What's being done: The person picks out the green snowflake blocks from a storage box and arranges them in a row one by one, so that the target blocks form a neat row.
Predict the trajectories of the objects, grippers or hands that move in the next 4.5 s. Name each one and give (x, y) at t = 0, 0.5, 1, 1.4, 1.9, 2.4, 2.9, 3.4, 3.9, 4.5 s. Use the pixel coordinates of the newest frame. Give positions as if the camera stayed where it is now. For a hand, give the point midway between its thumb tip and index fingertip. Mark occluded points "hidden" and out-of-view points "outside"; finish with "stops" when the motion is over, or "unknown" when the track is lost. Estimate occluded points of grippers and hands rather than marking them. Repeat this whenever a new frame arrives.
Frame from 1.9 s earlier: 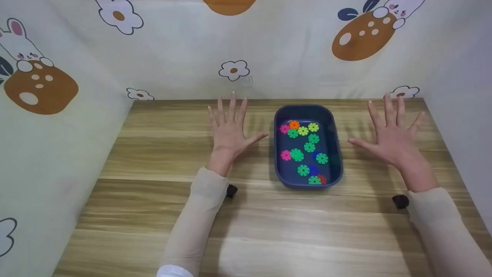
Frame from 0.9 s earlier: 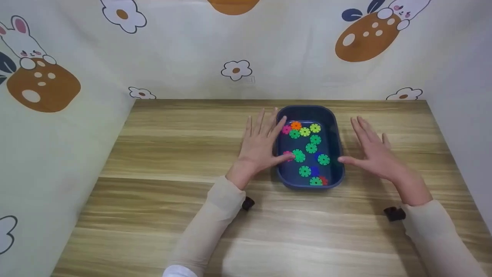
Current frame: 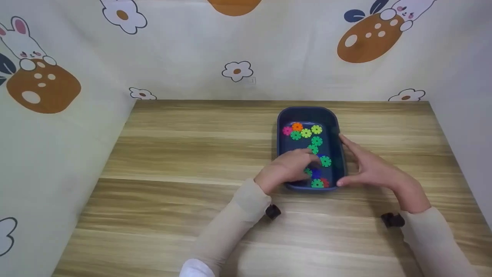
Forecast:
green snowflake block: (317, 183) (318, 184) (317, 184) (319, 177) (317, 164) (304, 145) (284, 131) (266, 126) (260, 127) (256, 133)
left hand: (313, 174) (315, 187) (314, 181) (315, 174) (312, 162) (296, 143) (276, 130) (258, 127) (253, 129) (248, 133)

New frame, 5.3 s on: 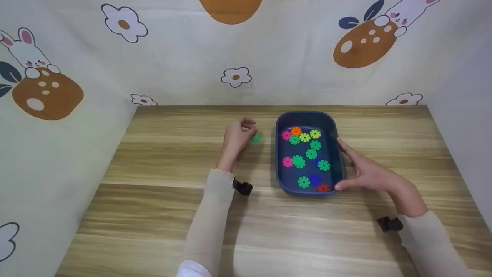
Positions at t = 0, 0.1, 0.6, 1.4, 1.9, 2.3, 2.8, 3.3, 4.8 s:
green snowflake block: (324, 165) (324, 165) (324, 165) (324, 165) (324, 165) (323, 172) (326, 174) (327, 171) (304, 147)
left hand: (253, 128) (255, 128) (270, 127) (308, 140) (321, 157) (321, 173) (320, 174) (322, 171) (297, 149)

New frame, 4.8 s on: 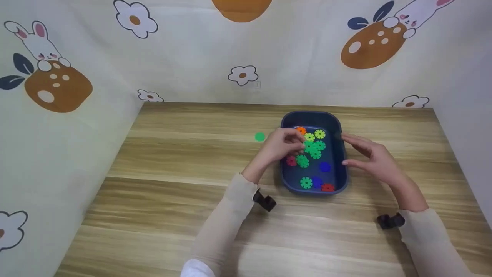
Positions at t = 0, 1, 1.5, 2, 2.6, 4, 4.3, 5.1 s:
green snowflake block: (309, 146) (273, 131) (256, 127) (247, 130) (249, 136) hidden hidden (250, 136)
left hand: (302, 148) (266, 132) (249, 129) (241, 132) (241, 136) (259, 134) (274, 138) (313, 176)

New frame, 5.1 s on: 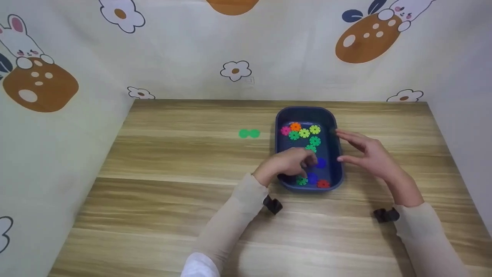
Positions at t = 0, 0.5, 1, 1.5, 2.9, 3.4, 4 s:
green snowflake block: (302, 180) (310, 184) (313, 183) (316, 179) (307, 149) (280, 132) (246, 125)
left hand: (308, 172) (307, 186) (309, 181) (314, 177) (301, 147) (275, 130) (241, 124)

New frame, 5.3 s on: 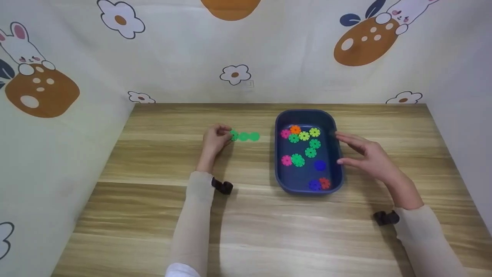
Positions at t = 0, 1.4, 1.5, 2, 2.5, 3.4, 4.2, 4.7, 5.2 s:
green snowflake block: (298, 160) (298, 160) (298, 160) (298, 160) (298, 160) hidden (315, 171) (317, 170) (323, 167)
left hand: (227, 134) (235, 128) (237, 128) (248, 128) (272, 133) (311, 156) (311, 173) (314, 172) (319, 168)

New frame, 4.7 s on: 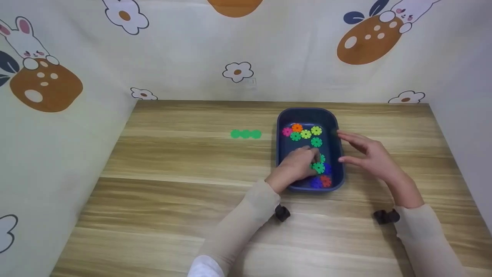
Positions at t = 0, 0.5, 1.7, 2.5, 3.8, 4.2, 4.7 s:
green snowflake block: (318, 168) (324, 165) (298, 132) (234, 119) (225, 133) (224, 135) hidden
left hand: (315, 170) (320, 166) (294, 134) (230, 121) (219, 133) (214, 126) (231, 119)

